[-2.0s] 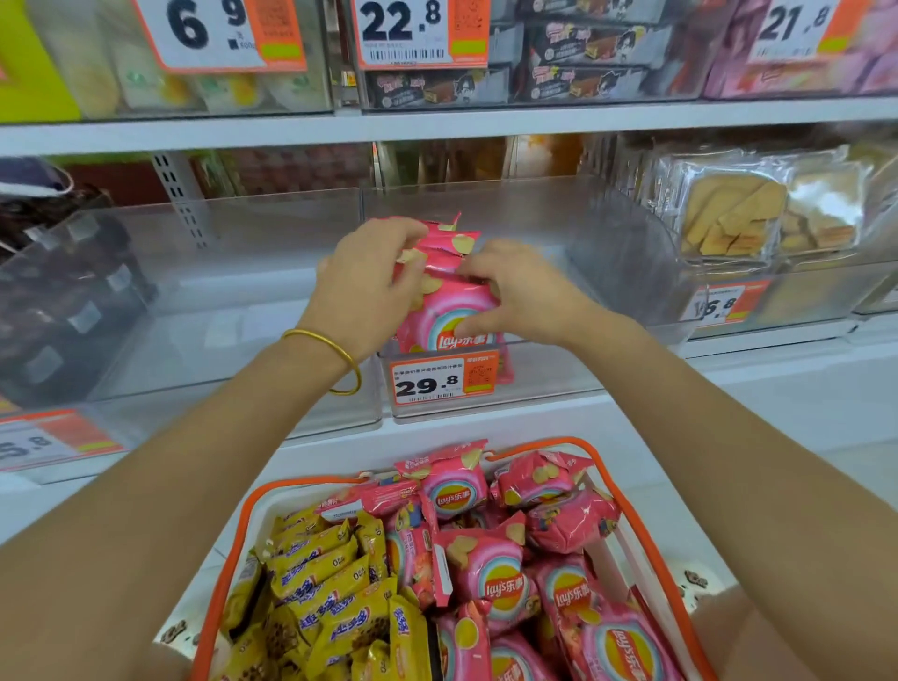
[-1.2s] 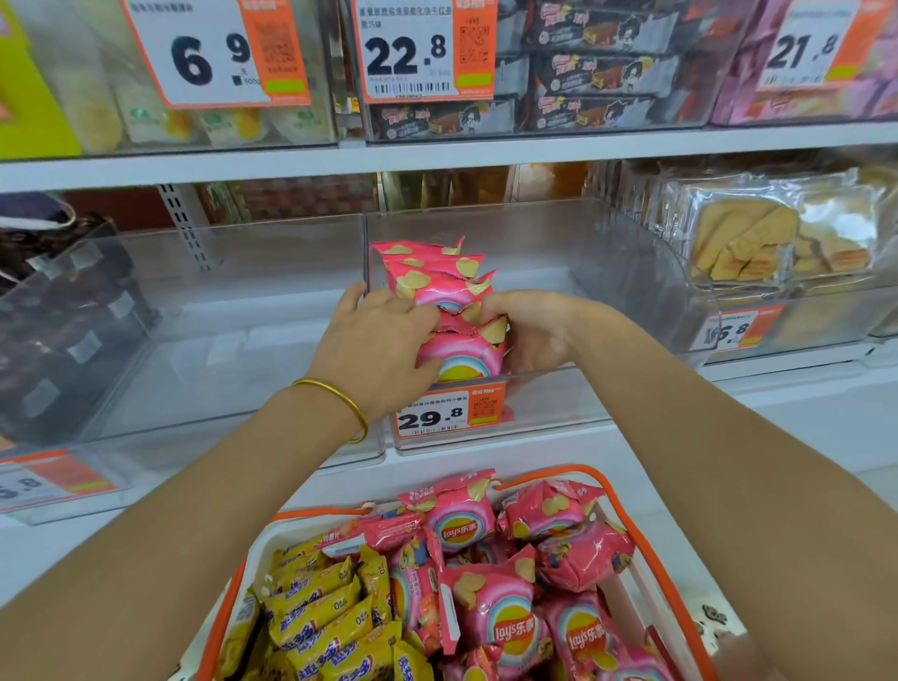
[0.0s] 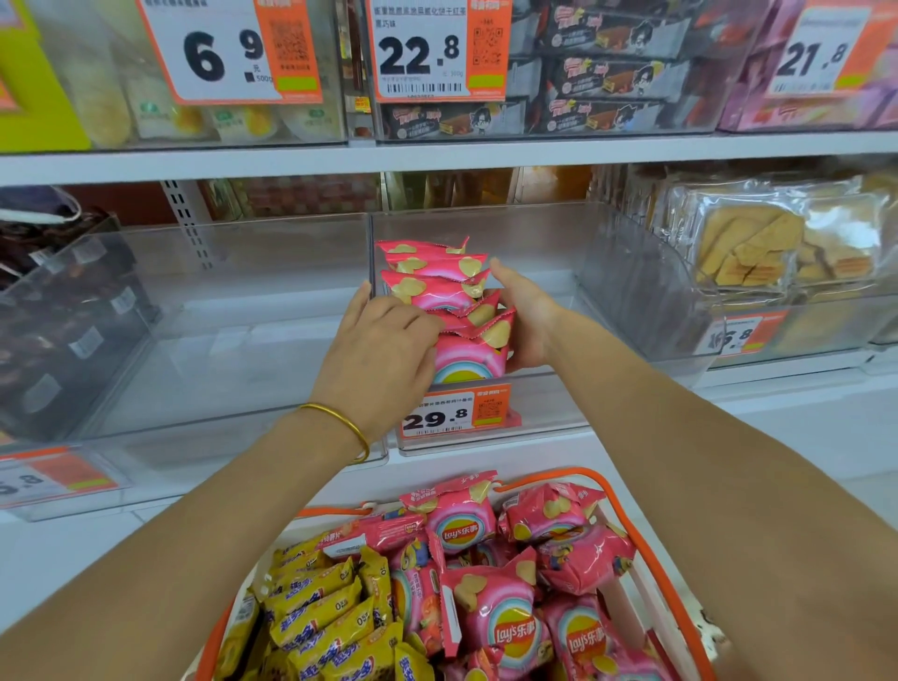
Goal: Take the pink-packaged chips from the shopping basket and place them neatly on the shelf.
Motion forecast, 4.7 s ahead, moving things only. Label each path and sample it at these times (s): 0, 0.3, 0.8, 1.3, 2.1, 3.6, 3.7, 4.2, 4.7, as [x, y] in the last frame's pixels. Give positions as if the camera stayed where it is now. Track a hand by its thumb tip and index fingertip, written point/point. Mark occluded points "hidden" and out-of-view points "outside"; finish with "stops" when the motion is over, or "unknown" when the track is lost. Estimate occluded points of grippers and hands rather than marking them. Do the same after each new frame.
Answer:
pink Lay's chip bag: [585, 557] [585, 557] [569, 569] [574, 541] [549, 523] [581, 261] [554, 264] [498, 283] [501, 279]
left hand: [427, 348]/[428, 340] [447, 393]/[469, 364] [486, 555]/[495, 551] [551, 560]/[538, 479] [538, 531]/[550, 472] [484, 242]/[474, 219] [463, 250]/[455, 232] [465, 278]/[458, 264] [483, 252]/[466, 249]
right hand: [478, 255]/[458, 308] [558, 268]/[554, 275] [590, 587]/[563, 531] [599, 535]/[592, 511] [589, 464]/[575, 437] [581, 262]/[595, 270] [562, 270]/[587, 258] [518, 266]/[543, 249] [520, 287]/[548, 267]

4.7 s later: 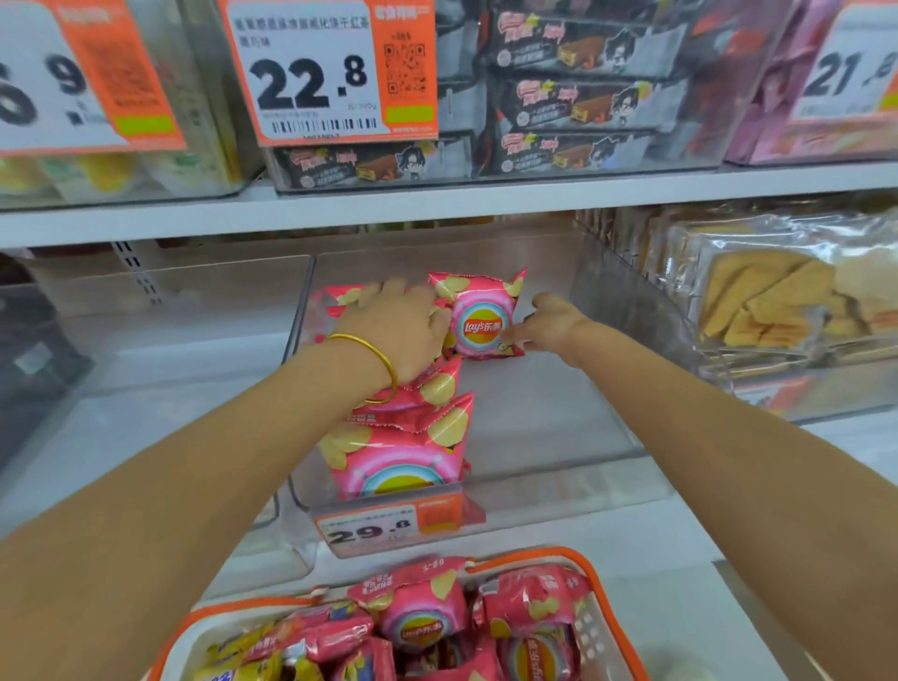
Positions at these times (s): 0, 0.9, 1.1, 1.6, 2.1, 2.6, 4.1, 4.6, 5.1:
pink Lay's chip bag: [530, 598] [546, 637] outside [549, 617] [579, 386] [504, 341] [481, 314] stops
pink Lay's chip bag: outside outside outside outside outside outside outside [491, 662] [584, 481]
left hand: [440, 306]/[425, 297] [458, 653]/[479, 617] outside/[542, 565] [597, 606]/[515, 549] [573, 313]/[523, 356] [439, 312]/[427, 289] [464, 587]/[492, 551] outside/[446, 614] [569, 470]/[531, 390]
right hand: [493, 336]/[528, 308] [562, 601]/[551, 586] [588, 671]/[571, 608] [621, 588]/[581, 568] [612, 384]/[573, 393] [493, 351]/[511, 325] [551, 563]/[530, 545] outside/[506, 626] [617, 564]/[588, 505]

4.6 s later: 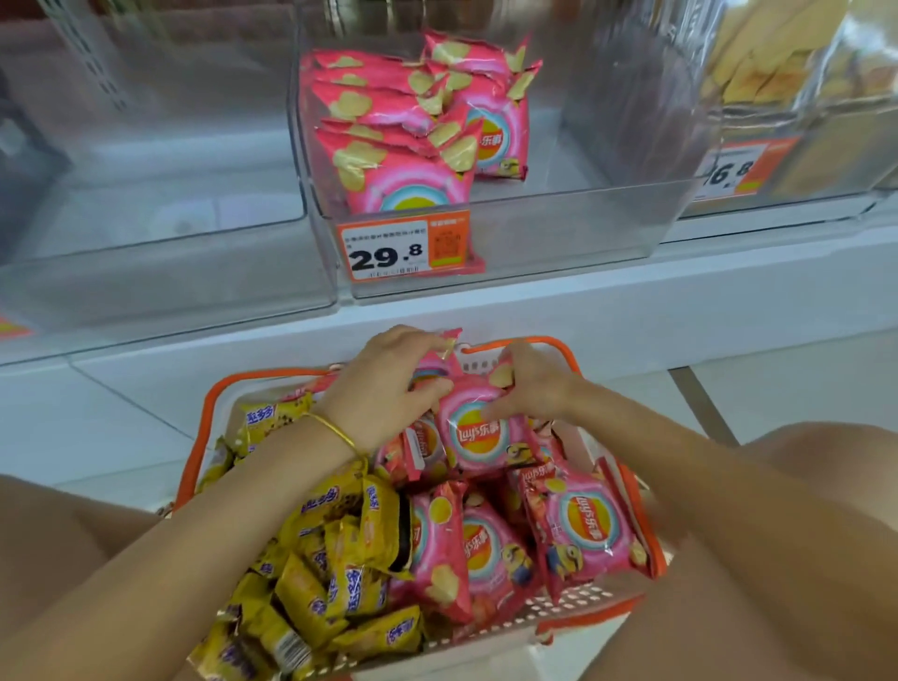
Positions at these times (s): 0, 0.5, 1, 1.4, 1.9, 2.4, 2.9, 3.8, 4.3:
pink Lay's chip bag: [481, 418] [574, 226] [508, 145] [505, 151] [501, 156] [504, 148] [515, 124] stops
pink Lay's chip bag: [397, 456] [397, 456] [397, 456] [397, 456] [397, 456] [397, 456] [397, 456] [458, 378] [600, 95]
left hand: [451, 378]/[451, 338] [571, 128]/[540, 73] [443, 108]/[421, 96] [451, 124]/[422, 122] [448, 126]/[415, 129] [441, 94]/[422, 85] [367, 352]/[389, 351] [449, 379]/[437, 367] outside/[498, 21]
right hand: [479, 417]/[497, 366] [607, 183]/[583, 178] [509, 140]/[522, 122] [510, 158]/[514, 135] [508, 165]/[516, 141] [514, 179]/[524, 148] [431, 364]/[444, 361] [483, 388]/[462, 362] [617, 92]/[599, 94]

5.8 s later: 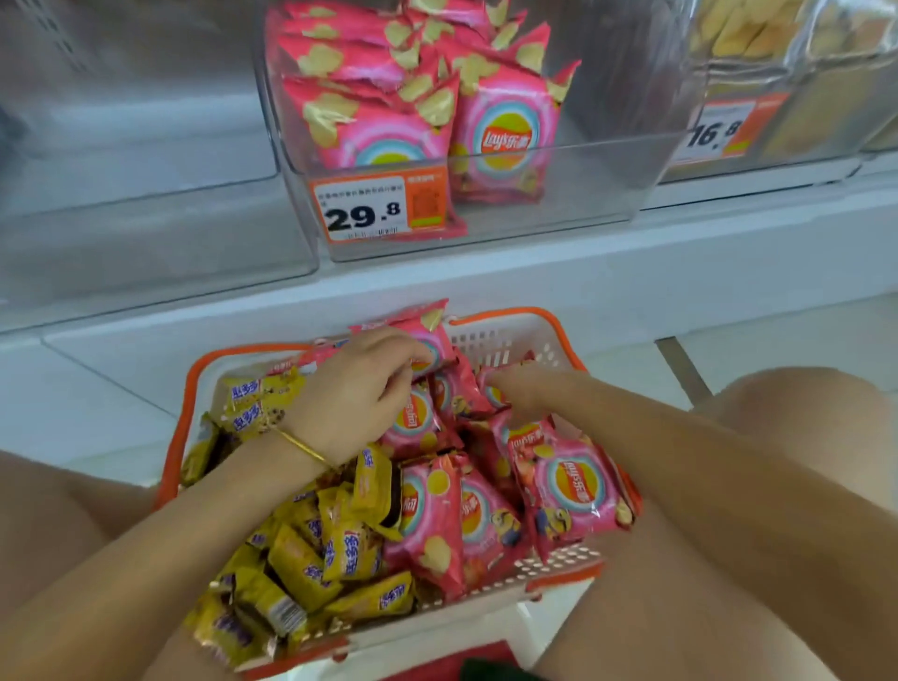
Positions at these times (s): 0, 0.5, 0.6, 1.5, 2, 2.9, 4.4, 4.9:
pink Lay's chip bag: [502, 385] [521, 384] [511, 355] [527, 128] [522, 171] [535, 156] stops
pink Lay's chip bag: [572, 484] [572, 484] [572, 484] [572, 484] [572, 484] [560, 494] outside outside
left hand: [408, 367]/[426, 361] [461, 367]/[457, 320] [497, 362]/[469, 289] [414, 20]/outside [506, 85]/[483, 86] [520, 326]/[530, 309] [518, 33]/[490, 3] [510, 36]/[479, 3]
right hand: [507, 424]/[495, 387] [521, 384]/[508, 339] [515, 363]/[511, 311] [533, 117]/[536, 43] [543, 98]/[555, 86] [563, 522]/[512, 440] outside [565, 16]/outside

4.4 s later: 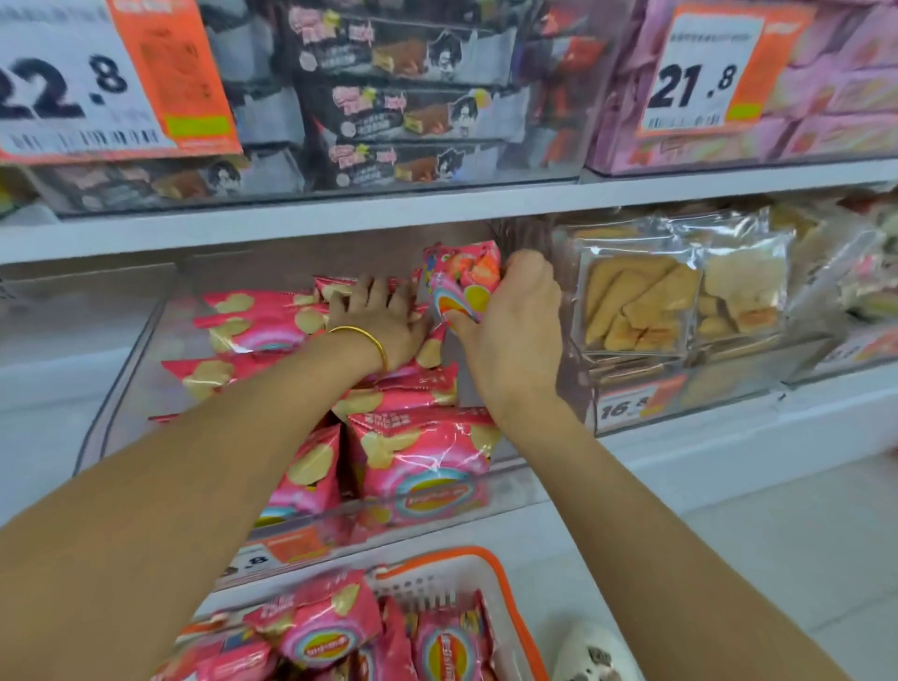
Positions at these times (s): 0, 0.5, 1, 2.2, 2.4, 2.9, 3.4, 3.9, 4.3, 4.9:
pink Lay's chip bag: [462, 284] [438, 288] [455, 283] [552, 287] [500, 293] [441, 282] [443, 312] [434, 297] [431, 301] [431, 305]
left hand: [428, 310]/[405, 276] [421, 312]/[394, 277] [422, 313]/[399, 275] [513, 306]/[495, 228] [417, 302]/[426, 269] [426, 311]/[415, 285] [422, 311]/[411, 287] [420, 312]/[402, 292] [419, 312]/[402, 291] [430, 285]/[418, 286]
right hand: [454, 304]/[506, 270] [470, 298]/[497, 240] [494, 298]/[497, 258] [523, 315]/[603, 263] [485, 321]/[548, 270] [453, 304]/[477, 261] [457, 309]/[458, 278] [457, 294]/[433, 255] [462, 293]/[430, 259] [488, 308]/[470, 279]

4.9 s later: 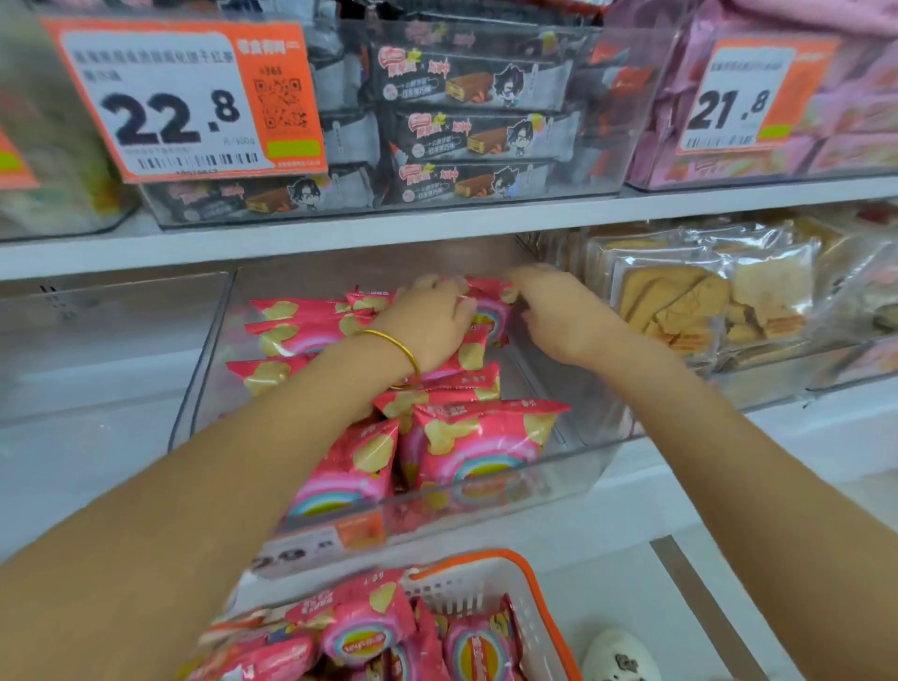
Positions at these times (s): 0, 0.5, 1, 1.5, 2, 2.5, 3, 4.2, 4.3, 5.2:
pink Lay's chip bag: [359, 623] [372, 611] [383, 605] [532, 551] [546, 307] [495, 322] [493, 326] [496, 340] stops
pink Lay's chip bag: [264, 660] [264, 660] [264, 660] [264, 660] [264, 660] [264, 660] [264, 660] [264, 660] [264, 660] [286, 646]
left hand: [471, 293]/[455, 295] outside/[344, 676] [297, 677]/[302, 607] [576, 631]/[526, 444] [481, 341]/[449, 304] [474, 352]/[431, 314] [468, 355]/[430, 321] [480, 331]/[462, 325] [445, 413]/[453, 385] [219, 672]/[220, 655]
right hand: [524, 315]/[505, 288] [394, 647]/[385, 602] [387, 633]/[399, 576] [530, 669]/[514, 575] [546, 336]/[599, 297] [514, 316]/[502, 276] [512, 341]/[475, 286] [559, 322]/[534, 296] [548, 387]/[510, 347] [328, 656]/[329, 605]

